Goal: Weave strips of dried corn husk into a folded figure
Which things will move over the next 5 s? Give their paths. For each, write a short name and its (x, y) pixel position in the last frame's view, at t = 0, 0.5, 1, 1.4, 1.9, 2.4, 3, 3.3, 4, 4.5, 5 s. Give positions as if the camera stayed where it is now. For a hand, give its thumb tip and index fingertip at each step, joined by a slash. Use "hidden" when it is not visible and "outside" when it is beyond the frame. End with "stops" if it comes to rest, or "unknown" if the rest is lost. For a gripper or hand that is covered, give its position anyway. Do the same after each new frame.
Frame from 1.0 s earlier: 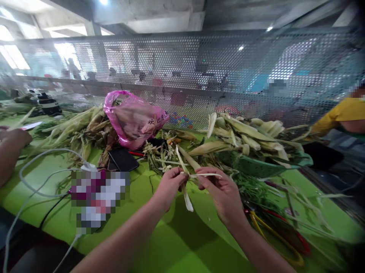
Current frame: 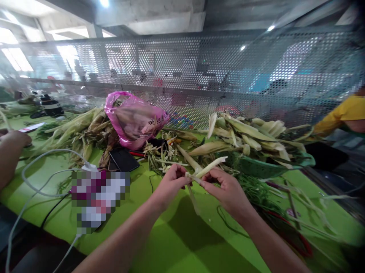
partly woven corn husk figure: (192, 177) (194, 178) (194, 177) (194, 176) (195, 178) (194, 180) (194, 179) (195, 177) (202, 171) (202, 170) (193, 172)
left hand: (192, 178)/(186, 174) (188, 181)/(189, 176) (192, 179)/(192, 177) (193, 174)/(189, 176) (195, 174)/(192, 177) (192, 176)/(193, 177) (193, 180)/(194, 178) (195, 179)/(195, 178) (193, 173)/(197, 169) (192, 177)/(195, 170) (194, 177)/(200, 174)
right hand: (201, 180)/(204, 185) (205, 182)/(209, 187) (201, 178)/(203, 182) (202, 176)/(200, 175) (203, 177)/(202, 181) (202, 179)/(200, 182) (202, 177)/(197, 175) (200, 177)/(198, 173) (197, 173)/(196, 170) (199, 172)/(199, 169) (192, 180)/(189, 169)

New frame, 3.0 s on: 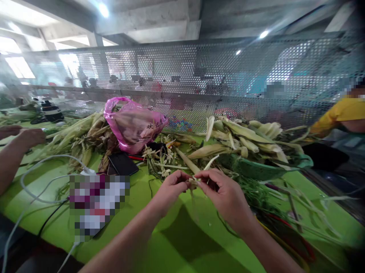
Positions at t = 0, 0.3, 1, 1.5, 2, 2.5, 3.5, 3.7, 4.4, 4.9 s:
partly woven corn husk figure: (193, 183) (194, 181) (200, 174) (200, 173) (192, 175) (189, 176) (195, 182) (198, 183) (198, 189) (193, 173)
left hand: (191, 184)/(192, 181) (194, 183)/(194, 181) (191, 177)/(196, 172) (190, 181)/(194, 173) (192, 180)/(198, 178) (187, 183)/(190, 186) (197, 181)/(192, 194) (197, 181)/(199, 192) (207, 197)/(210, 196) (193, 178)/(198, 182)
right hand: (200, 181)/(195, 178) (198, 181)/(197, 177) (195, 176)/(194, 173) (197, 175)/(197, 172) (191, 184)/(188, 172) (192, 183)/(190, 180) (197, 177)/(196, 178) (202, 174)/(204, 179) (197, 181)/(199, 183) (203, 174)/(204, 173)

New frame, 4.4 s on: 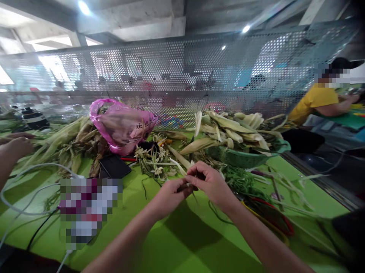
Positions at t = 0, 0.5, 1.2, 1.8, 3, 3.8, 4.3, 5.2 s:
partly woven corn husk figure: (188, 182) (182, 168) (178, 169) (182, 172) (180, 175) (180, 171) (180, 173) (183, 176)
left hand: (196, 189)/(200, 187) (182, 172)/(188, 176) (176, 167)/(180, 177) (181, 175)/(183, 181) (181, 177)/(190, 173) (179, 172)/(183, 175) (181, 173)/(179, 179) (183, 176)/(186, 178)
right hand: (187, 175)/(188, 177) (191, 167)/(193, 166) (188, 173)/(188, 176) (187, 176)/(184, 177) (179, 176)/(177, 180) (184, 173)/(182, 174) (184, 176)/(185, 180) (187, 170)/(189, 168)

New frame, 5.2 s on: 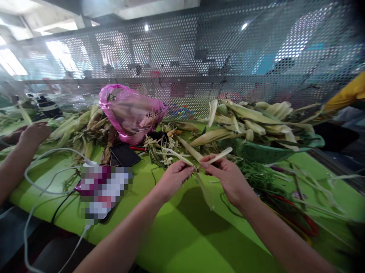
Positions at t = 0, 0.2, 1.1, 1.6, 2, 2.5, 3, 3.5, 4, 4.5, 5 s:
partly woven corn husk figure: (196, 168) (198, 171) (196, 169) (194, 166) (190, 168) (185, 163) (185, 165) (186, 163) (188, 169) (195, 171) (186, 166)
left hand: (198, 168)/(200, 170) (202, 174)/(208, 173) (196, 167)/(198, 175) (198, 167)/(199, 168) (194, 164)/(192, 168) (186, 159)/(183, 160) (188, 160)/(184, 162) (188, 160)/(187, 160) (193, 165)/(189, 168) (200, 173)/(197, 174) (191, 161)/(187, 165)
right hand: (201, 162)/(203, 160) (200, 166)/(200, 156) (202, 161)/(201, 165) (201, 161)/(199, 165) (197, 168)/(198, 171) (188, 176)/(193, 176) (188, 176)/(195, 186) (198, 167)/(195, 163) (197, 168)/(196, 167) (199, 164)/(199, 167) (196, 168)/(194, 163)

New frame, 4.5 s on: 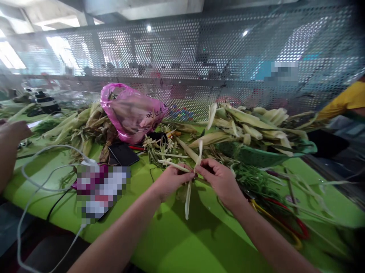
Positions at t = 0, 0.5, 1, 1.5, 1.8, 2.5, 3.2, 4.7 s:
partly woven corn husk figure: (193, 172) (185, 167) (188, 168) (182, 166) (186, 166) (192, 165) (193, 167) (192, 170)
left hand: (199, 174)/(195, 175) (190, 162)/(186, 166) (190, 163)/(188, 165) (185, 159)/(183, 161) (190, 162)/(187, 165) (194, 168)/(193, 169) (193, 174)/(197, 174) (191, 176)/(196, 177)
right hand: (197, 166)/(197, 168) (195, 169)/(192, 165) (192, 173)/(190, 173) (191, 179)/(183, 172) (191, 175)/(186, 172) (197, 165)/(195, 168) (197, 169)/(195, 168) (197, 169)/(194, 167)

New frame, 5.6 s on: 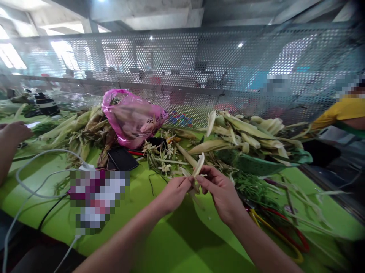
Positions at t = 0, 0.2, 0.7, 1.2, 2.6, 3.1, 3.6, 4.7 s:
left hand: (194, 177)/(194, 190) (193, 177)/(191, 191) (188, 177)/(189, 188) (189, 182)/(187, 187) (193, 180)/(193, 186) (191, 184)/(195, 189) (189, 184)/(190, 190) (200, 185)/(199, 186)
right hand: (196, 175)/(196, 171) (203, 173)/(202, 172) (196, 181)/(194, 180) (200, 180)/(197, 178) (204, 176)/(201, 180) (201, 180)/(197, 184) (204, 184)/(195, 184) (202, 180)/(194, 174)

